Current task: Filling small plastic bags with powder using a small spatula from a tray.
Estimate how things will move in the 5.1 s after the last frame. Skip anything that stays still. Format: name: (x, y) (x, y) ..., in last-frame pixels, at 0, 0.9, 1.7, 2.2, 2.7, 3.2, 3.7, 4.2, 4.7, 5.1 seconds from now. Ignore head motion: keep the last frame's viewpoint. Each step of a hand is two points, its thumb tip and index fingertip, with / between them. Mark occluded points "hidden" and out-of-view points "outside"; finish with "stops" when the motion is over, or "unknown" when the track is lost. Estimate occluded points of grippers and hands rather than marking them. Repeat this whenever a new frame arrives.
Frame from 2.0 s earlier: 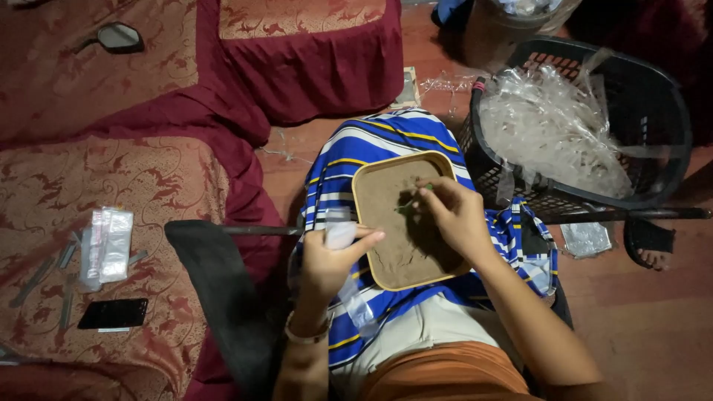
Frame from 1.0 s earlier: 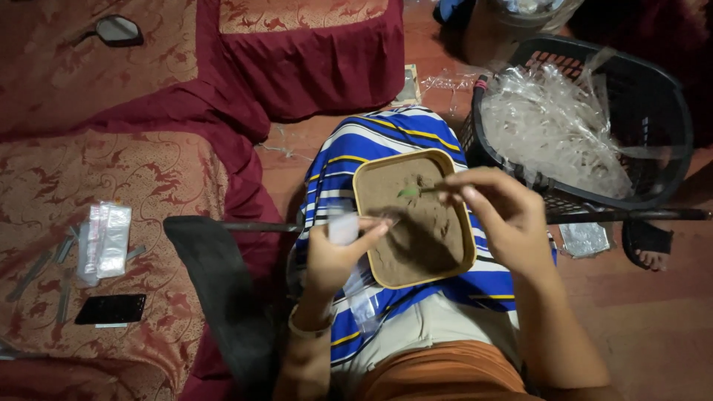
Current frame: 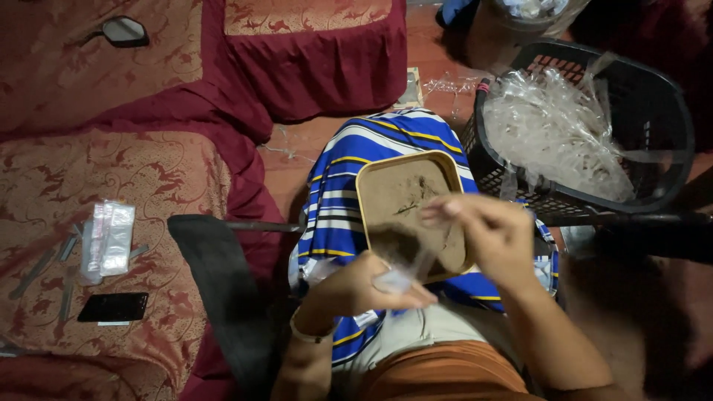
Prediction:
small green spatula: (408, 208) (408, 208) (408, 208) (408, 208) (408, 208) (408, 208) (407, 204) (422, 194) (437, 195) (425, 198)
bundle of small plastic bags: (390, 281) (384, 246) (365, 240) (369, 230) (373, 233) (363, 236) (333, 226) (351, 232) (363, 233) (357, 227)
small clear plastic bag: (423, 256) (410, 239) (463, 208) hidden hidden hidden hidden hidden hidden hidden
small clear plastic bag: hidden hidden hidden hidden (409, 237) (400, 231) (369, 224) (383, 231) (399, 228) (392, 220)
left hand: (426, 310)/(430, 301) (425, 251)/(421, 260) (400, 258)/(395, 244) (394, 231)/(405, 244) (409, 228)/(407, 248) (410, 247)/(392, 246) (386, 226)/(374, 217) (395, 234)/(382, 224) (412, 238)/(389, 236) (395, 230)/(363, 231)
right hand: (440, 207)/(427, 210) (414, 271)/(413, 242) (504, 172)/(502, 181) (494, 176)/(508, 159) (413, 235)/(415, 206) (409, 235)/(411, 221) (404, 216)/(399, 207) (431, 179)/(429, 172) (455, 168)/(452, 155) (453, 193)/(447, 181)

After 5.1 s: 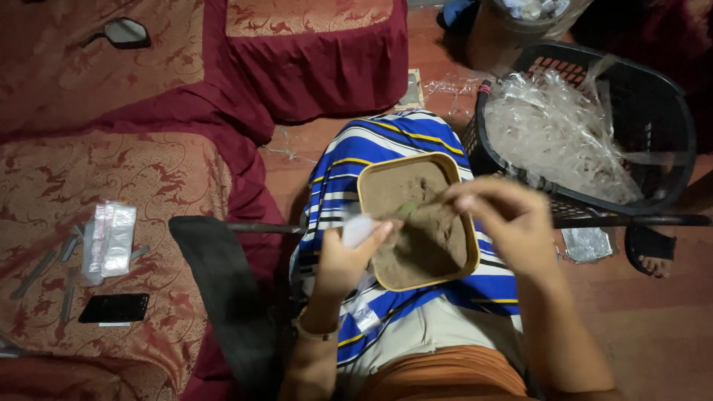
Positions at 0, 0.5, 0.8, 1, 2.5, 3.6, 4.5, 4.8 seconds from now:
bundle of small plastic bags: (358, 232) (340, 235) (369, 246) (382, 255) (384, 240) (379, 243) (354, 238) (354, 237)
small clear plastic bag: (392, 225) (387, 232) (408, 243) (393, 255) (411, 237) hidden hidden hidden
small clear plastic bag: hidden hidden hidden hidden hidden (400, 249) (380, 232) (384, 222)
left hand: (395, 235)/(363, 235) (399, 229)/(387, 224) (420, 265)/(386, 247) (414, 272)/(389, 254) (421, 254)/(402, 246) (408, 255)/(407, 262) (394, 234)/(383, 235) (385, 229)/(378, 231)
right hand: (453, 198)/(447, 187) (402, 240)/(405, 193) (418, 228)/(404, 225) (413, 249)/(394, 257) (407, 248)/(430, 243) (410, 253)/(412, 216) (418, 212)/(424, 191) (449, 186)/(442, 180)

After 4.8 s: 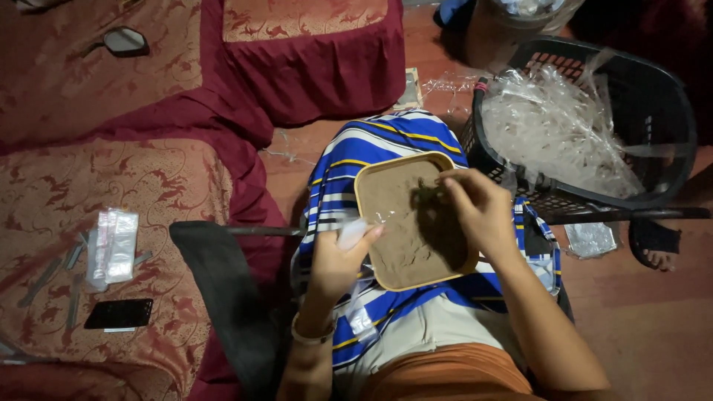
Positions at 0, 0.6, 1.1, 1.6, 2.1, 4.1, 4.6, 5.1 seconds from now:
small green spatula: (431, 192) (445, 199) (425, 209) (432, 196) (442, 199) (415, 212) stops
bundle of small plastic bags: (352, 235) (361, 233) (359, 231) (349, 230) (362, 236) (371, 251) (376, 238) (375, 235)
small clear plastic bag: (382, 219) (395, 231) (394, 227) (383, 227) (402, 233) (432, 230) (410, 232) (405, 226)
left hand: (383, 226)/(376, 228) (399, 244)/(390, 232) (402, 240)/(382, 221) (393, 229)/(381, 220) (401, 242)/(391, 231) (415, 273)/(406, 254) (404, 237)/(414, 234) (422, 243)/(401, 238)
right hand: (445, 182)/(438, 176) (463, 176)/(454, 161) (439, 213)/(430, 201) (448, 182)/(441, 173) (463, 179)/(453, 164) (442, 215)/(428, 221) (410, 241)/(419, 231) (417, 222)/(417, 218)

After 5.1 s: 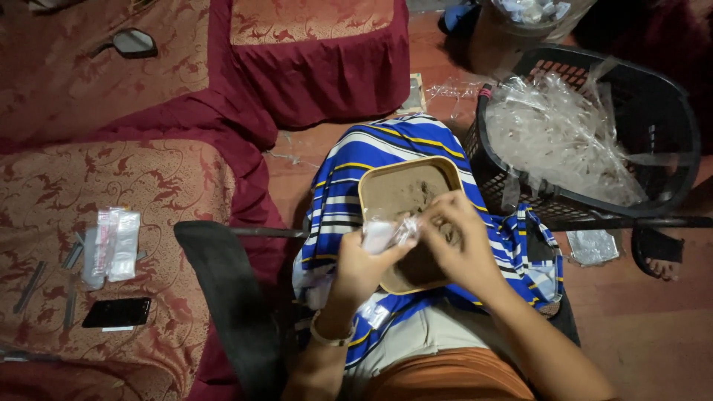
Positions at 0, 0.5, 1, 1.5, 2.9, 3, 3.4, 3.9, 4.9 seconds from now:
small green spatula: (418, 215) (418, 215) (418, 215) (418, 215) (438, 203) (429, 215) (422, 205) hidden hidden
bundle of small plastic bags: (378, 237) (390, 247) (389, 250) (374, 246) (365, 236) (365, 236) (351, 236) (374, 253) (390, 254)
small clear plastic bag: (408, 229) (533, 186) hidden hidden hidden hidden hidden hidden hidden
small clear plastic bag: hidden hidden (408, 249) (410, 251) (401, 232) (401, 233) (391, 234) (387, 245) (423, 233)
left hand: (425, 246)/(404, 242) (406, 258)/(416, 279) (426, 269)/(423, 269) (419, 255)/(410, 246) (405, 246)/(395, 233) (409, 243)/(398, 229) (391, 230)/(386, 228) (415, 275)/(398, 255) (439, 270)/(433, 262)
right hand: (421, 225)/(420, 221) (584, 159)/(599, 164) (414, 253)/(415, 251) (418, 250)/(420, 242) (448, 188)/(449, 169) (432, 207)/(432, 192) (439, 199)/(434, 199) (401, 260)/(390, 257) (441, 232)/(423, 235)

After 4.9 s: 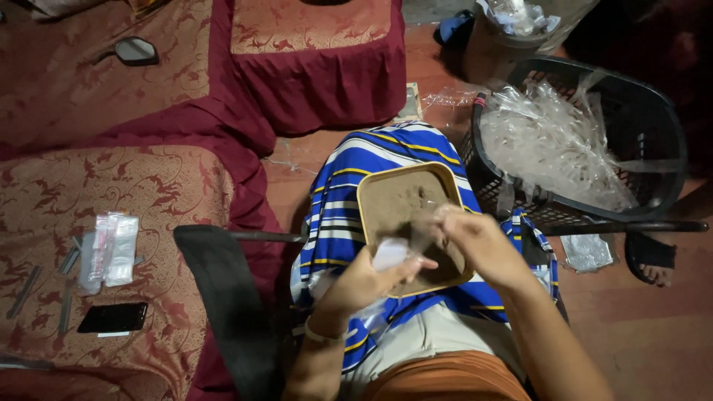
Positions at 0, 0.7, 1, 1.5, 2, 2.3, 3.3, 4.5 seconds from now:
small green spatula: hidden (414, 217) (414, 217) (414, 217) (414, 217) (414, 217) (447, 206) hidden
bundle of small plastic bags: (389, 255) (386, 247) (389, 259) (388, 250) (359, 241) (359, 247) (377, 246) (350, 245)
small clear plastic bag: (421, 234) (409, 240) (465, 222) hidden hidden hidden hidden hidden
small clear plastic bag: hidden hidden hidden hidden (409, 267) (399, 245) (405, 245) (396, 242)
left hand: (437, 270)/(431, 262) (427, 256)/(408, 253) (421, 278)/(408, 273) (424, 264)/(414, 284) (402, 245)/(399, 239) (407, 255)/(390, 254) (413, 261)/(397, 253) (406, 255)/(395, 242)
right hand: (439, 233)/(422, 236) (412, 245)/(417, 242) (494, 182)/(496, 193) (456, 229)/(462, 213) (414, 263)/(417, 259) (405, 234)/(408, 210) (460, 185)/(449, 174) (412, 258)/(400, 220)

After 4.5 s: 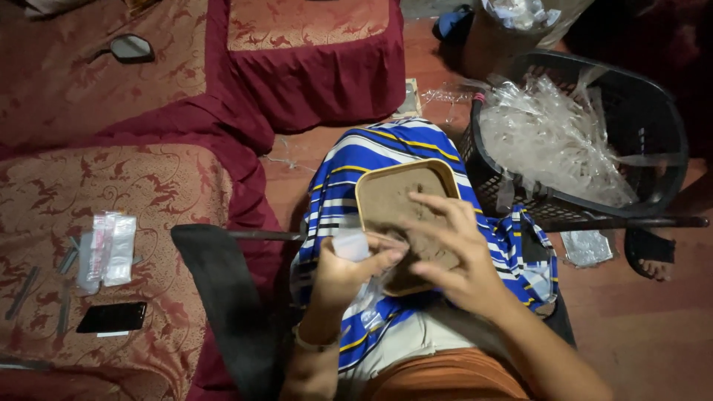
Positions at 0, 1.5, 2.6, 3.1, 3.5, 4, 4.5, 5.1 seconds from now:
bundle of small plastic bags: (350, 245) (383, 263) (386, 255) (371, 250) (377, 244) (376, 240) (333, 231) (317, 250)
small clear plastic bag: (396, 242) (415, 259) (616, 137) hidden hidden hidden hidden hidden
small clear plastic bag: hidden hidden hidden (410, 254) (413, 283) (398, 250) (397, 269) (372, 245)
left hand: (405, 254)/(394, 242) (422, 273)/(406, 286) (400, 259)/(424, 271) (419, 253)/(416, 259) (402, 238)/(393, 248) (402, 237)/(394, 254) (363, 223)/(369, 251) (390, 247)/(376, 246)
right hand: (412, 259)/(399, 219) (419, 279)/(420, 264) (593, 161)/(621, 155) (419, 264)/(424, 263) (407, 263)/(403, 258) (400, 237)/(395, 233) (418, 266)/(414, 237) (411, 236)/(413, 214)

